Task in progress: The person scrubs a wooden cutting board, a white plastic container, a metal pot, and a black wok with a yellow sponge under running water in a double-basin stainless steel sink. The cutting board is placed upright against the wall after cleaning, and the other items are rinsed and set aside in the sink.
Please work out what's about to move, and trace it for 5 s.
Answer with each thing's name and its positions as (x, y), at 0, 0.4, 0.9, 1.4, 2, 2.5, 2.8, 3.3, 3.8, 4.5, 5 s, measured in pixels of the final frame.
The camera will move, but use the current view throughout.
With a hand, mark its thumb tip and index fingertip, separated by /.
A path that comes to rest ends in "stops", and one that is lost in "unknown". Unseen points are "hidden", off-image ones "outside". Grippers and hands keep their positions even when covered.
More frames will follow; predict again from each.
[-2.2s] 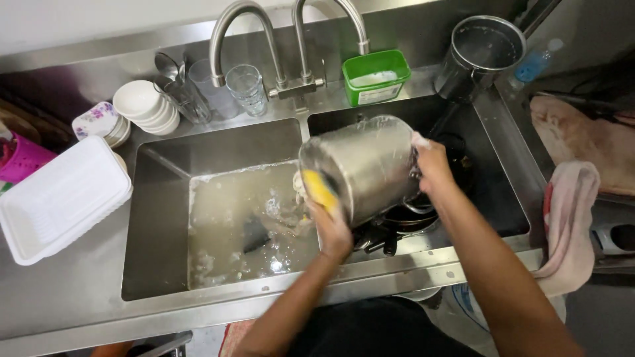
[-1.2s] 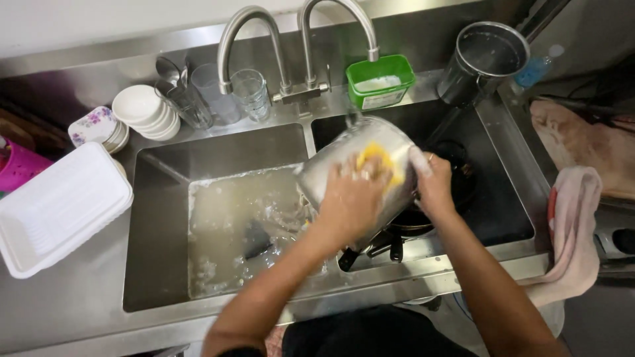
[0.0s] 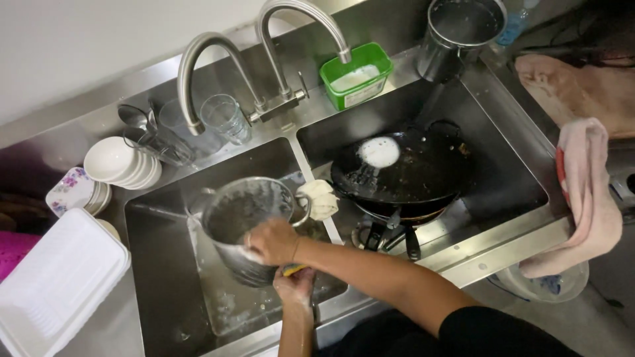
two-handled steel pot: (248, 228) (263, 247) (260, 261) stops
yellow sponge: (293, 269) (292, 268) (300, 201) (279, 185) (282, 185) (261, 124) (276, 142) (265, 178) (275, 189) (254, 99) (265, 127)
beige dishcloth: (317, 198) (317, 198) hidden hidden (295, 182) (263, 104) (277, 118) (269, 125) (262, 136) (270, 96) (275, 101)
left hand: (284, 262)/(288, 253) (279, 256)/(289, 252) (308, 210)/(298, 204) (287, 196)/(287, 200) (282, 192)/(282, 192) (267, 133)/(266, 125) (282, 140)/(279, 145) (268, 176)/(267, 172) (277, 188)/(273, 186) (260, 108)/(255, 84) (267, 128)/(261, 124)
right hand: (244, 247)/(258, 246) (267, 255)/(274, 254) (371, 187)/(369, 178) (344, 202)/(342, 200) (366, 192)/(363, 194) (403, 187)/(398, 187) (409, 187)/(404, 188) (287, 162)/(274, 151) (282, 148)/(276, 143) (276, 122)/(274, 110) (279, 124)/(269, 112)

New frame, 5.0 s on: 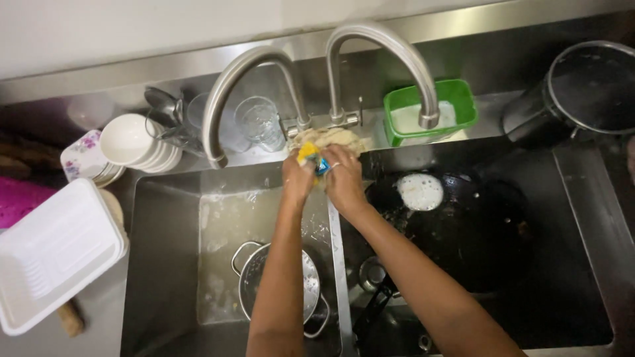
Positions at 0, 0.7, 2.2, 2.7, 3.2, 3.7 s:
yellow sponge: (312, 158) (418, 112) (434, 112) (411, 196) (391, 226) (399, 229)
beige dishcloth: (330, 142) (320, 152) stops
black wok: (446, 233) (440, 231) (425, 244) (437, 236) (482, 264) (470, 258)
left hand: (313, 162)/(308, 152) (413, 123)/(408, 112) (422, 116)/(425, 109) (399, 197)/(408, 186) (380, 222)/(385, 213) (393, 223)/(397, 217)
right hand: (328, 169)/(320, 153) (509, 230)/(521, 212) (506, 196)/(507, 198) (543, 220)/(547, 216) (553, 260)/(554, 254) (573, 314)/(554, 309)

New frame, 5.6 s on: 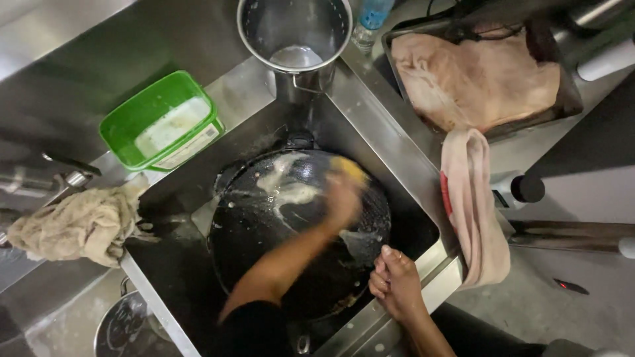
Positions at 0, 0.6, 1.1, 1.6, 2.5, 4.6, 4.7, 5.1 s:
yellow sponge: (348, 172) (320, 178) (314, 239) (344, 294) (343, 286) (347, 234) (344, 215) (315, 265)
black wok: (300, 233) (303, 231) (307, 230) (308, 242) (300, 241) (308, 260) stops
left hand: (341, 181)/(342, 172) (314, 180)/(317, 186) (318, 241)/(312, 222) (343, 296)/(345, 286) (332, 296)/(332, 281) (332, 236)/(340, 220) (337, 238)/(341, 211) (312, 269)/(304, 261)
right hand: (388, 247)/(384, 269) (390, 245)/(387, 264) (384, 239)/(382, 264) (384, 251)/(383, 273) (377, 254)/(378, 276) (392, 267)/(395, 288) (393, 269)/(396, 290) (399, 265)/(402, 286)

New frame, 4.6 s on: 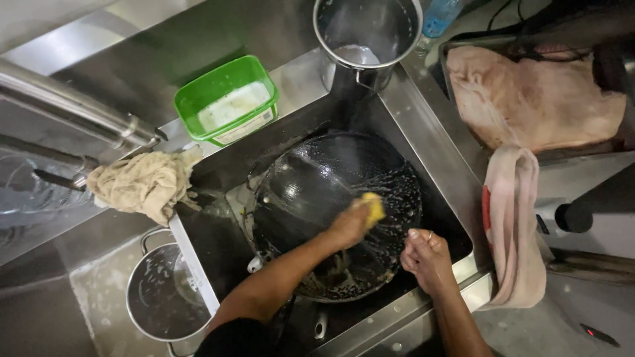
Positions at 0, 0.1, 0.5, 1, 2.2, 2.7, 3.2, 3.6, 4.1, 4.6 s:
yellow sponge: (372, 208) (372, 191) (337, 234) (321, 149) (390, 237) (365, 272) (379, 252) (367, 269) (384, 248) (317, 180)
black wok: (337, 216) (337, 218) (340, 217) (340, 225) (349, 211) (341, 209) (343, 215) (344, 218) (338, 211) (338, 209)
left hand: (358, 208)/(367, 195) (362, 211)/(369, 187) (335, 237)/(328, 229) (327, 142)/(337, 139) (393, 258)/(384, 245) (357, 273)/(364, 258) (377, 258)/(373, 245) (364, 278)/(376, 261) (387, 250)/(399, 231) (325, 187)/(323, 179)
right hand: (414, 233)/(414, 251) (414, 234)/(415, 253) (421, 231)/(420, 250) (415, 241)/(418, 259) (411, 208)/(411, 228) (405, 208)/(403, 229) (410, 216)/(409, 237) (413, 221)/(412, 242) (409, 221)/(406, 241) (411, 223)/(412, 239)

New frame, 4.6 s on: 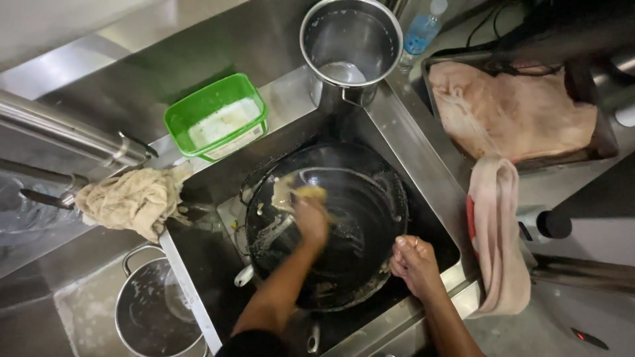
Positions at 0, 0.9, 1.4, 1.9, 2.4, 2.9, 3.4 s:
yellow sponge: (307, 194) (320, 265) (259, 238) (262, 213) (275, 216) (340, 287) (401, 220)
black wok: (326, 226) (327, 236) (326, 237) (331, 249) (339, 250) (333, 243) (341, 241)
left hand: (315, 202)/(313, 194) (339, 265)/(336, 253) (274, 242)/(274, 240) (281, 218)/(280, 214) (268, 223)/(268, 223) (332, 279)/(337, 281) (401, 227)/(392, 202)
right hand: (401, 241)/(402, 257) (400, 236)/(399, 256) (397, 230)/(398, 252) (402, 235)/(408, 255) (408, 237)/(413, 254) (406, 231)/(410, 252) (418, 237)/(419, 250)

